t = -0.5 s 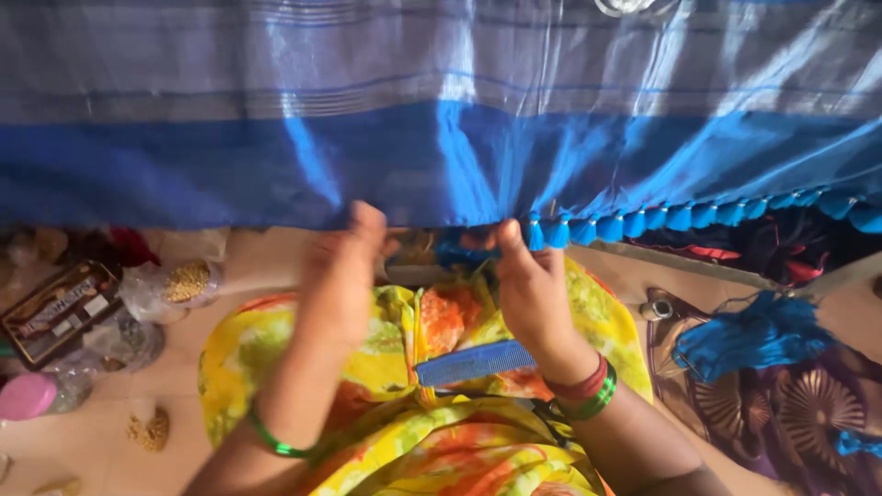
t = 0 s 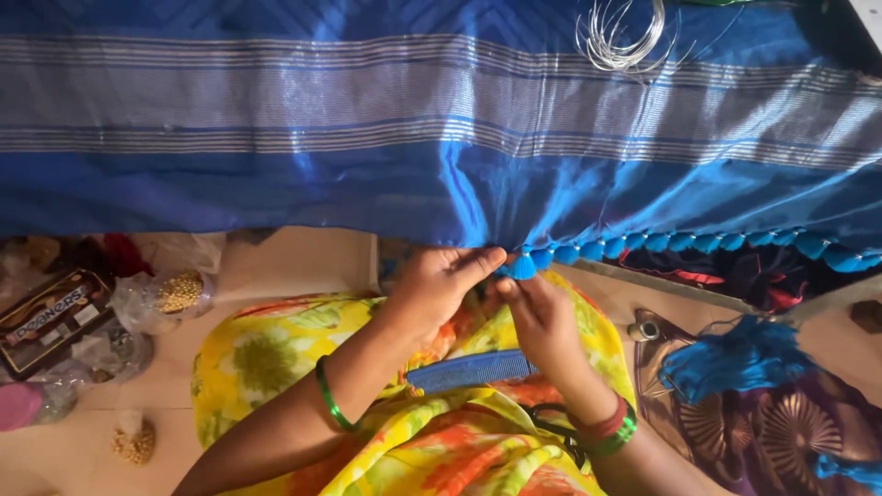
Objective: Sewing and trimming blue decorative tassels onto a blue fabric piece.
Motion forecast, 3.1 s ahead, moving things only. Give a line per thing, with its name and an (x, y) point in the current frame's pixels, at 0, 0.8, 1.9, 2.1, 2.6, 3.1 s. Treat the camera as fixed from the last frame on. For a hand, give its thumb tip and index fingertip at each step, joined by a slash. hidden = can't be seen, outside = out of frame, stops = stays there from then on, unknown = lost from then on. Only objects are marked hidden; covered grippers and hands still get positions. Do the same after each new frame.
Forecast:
blue striped fabric with tassels: (462, 145) (460, 169) (450, 187) (450, 193) (459, 190) (457, 200)
sewing needle with thread: hidden hidden (477, 342) (477, 337) (475, 326) (506, 285)
left hand: (499, 256)/(507, 261) (512, 270)/(514, 274) (480, 277)/(495, 273) (481, 270)/(493, 273) (501, 273)/(511, 279) (503, 292)/(494, 284)
right hand: (502, 283)/(495, 289) (607, 289)/(611, 303) (481, 352)/(465, 312) (496, 364)/(508, 334) (489, 341)/(507, 304) (524, 276)/(520, 272)

